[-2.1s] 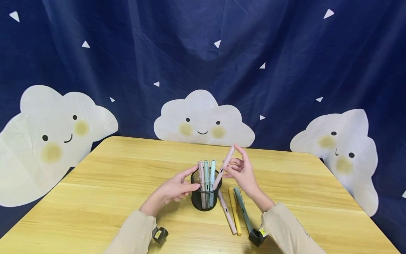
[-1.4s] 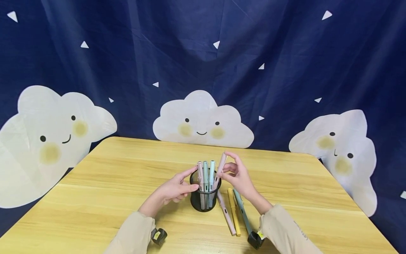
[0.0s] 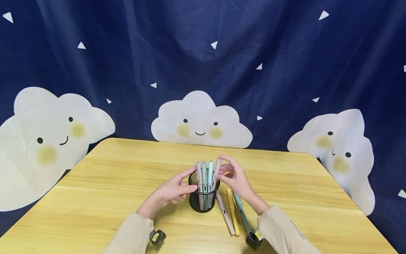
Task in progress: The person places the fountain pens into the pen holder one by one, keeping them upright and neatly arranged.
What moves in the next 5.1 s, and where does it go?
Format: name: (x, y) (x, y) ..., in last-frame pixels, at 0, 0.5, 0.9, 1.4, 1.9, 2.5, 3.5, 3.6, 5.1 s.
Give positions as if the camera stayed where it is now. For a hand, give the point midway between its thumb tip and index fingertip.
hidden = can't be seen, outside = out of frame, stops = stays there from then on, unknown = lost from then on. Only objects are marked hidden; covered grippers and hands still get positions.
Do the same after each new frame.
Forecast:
right hand: (217, 167) (214, 171) (217, 169) (223, 172) (228, 174) (234, 177) (237, 189) (237, 191) (235, 197)

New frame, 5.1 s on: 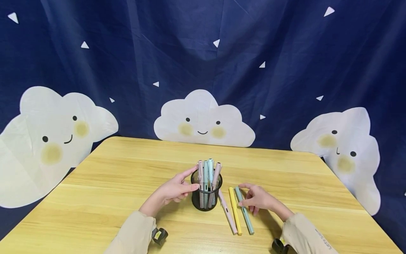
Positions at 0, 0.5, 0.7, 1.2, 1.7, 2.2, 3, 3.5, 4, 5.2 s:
teal fountain pen: (244, 210) (246, 210) (246, 209) (246, 208) (246, 205) (246, 204) (246, 200) (246, 197) (245, 194) (243, 184)
right hand: (238, 195) (238, 197) (238, 197) (239, 196) (241, 192) (241, 191) (241, 187) (243, 184) (243, 180) (239, 174)

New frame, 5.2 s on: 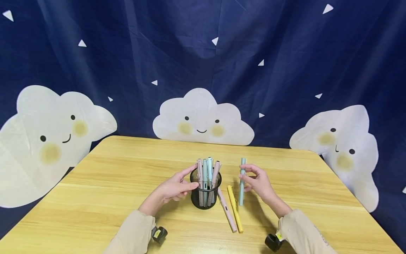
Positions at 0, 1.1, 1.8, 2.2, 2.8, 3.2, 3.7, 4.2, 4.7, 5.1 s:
teal fountain pen: (242, 182) (236, 172) (234, 166) (233, 164) (231, 163) (228, 165) (225, 166) (222, 168) (221, 170) (218, 175)
right hand: (239, 172) (236, 163) (234, 160) (234, 158) (233, 158) (233, 157) (231, 156) (226, 159) (223, 160) (221, 164)

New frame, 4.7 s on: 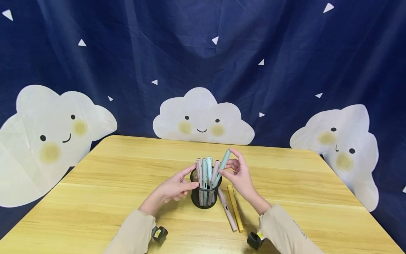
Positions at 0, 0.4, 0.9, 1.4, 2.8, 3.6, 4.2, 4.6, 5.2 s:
teal fountain pen: (221, 170) (218, 174) (216, 178) (213, 183) stops
right hand: (224, 160) (221, 164) (220, 164) (218, 166) (232, 169) (235, 177) (235, 186) (234, 189) (232, 191)

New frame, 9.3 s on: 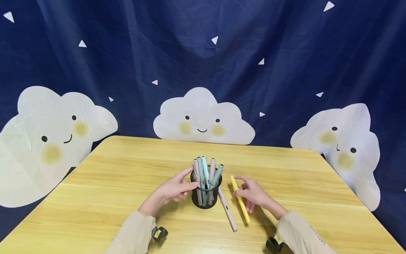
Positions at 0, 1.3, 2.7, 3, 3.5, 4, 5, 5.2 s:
yellow fountain pen: (240, 199) (239, 183) (230, 170) (230, 169) (227, 168) (228, 162) (219, 169) (218, 170)
right hand: (233, 187) (235, 168) (232, 155) (232, 155) (231, 153) (236, 152) (223, 159) (220, 161)

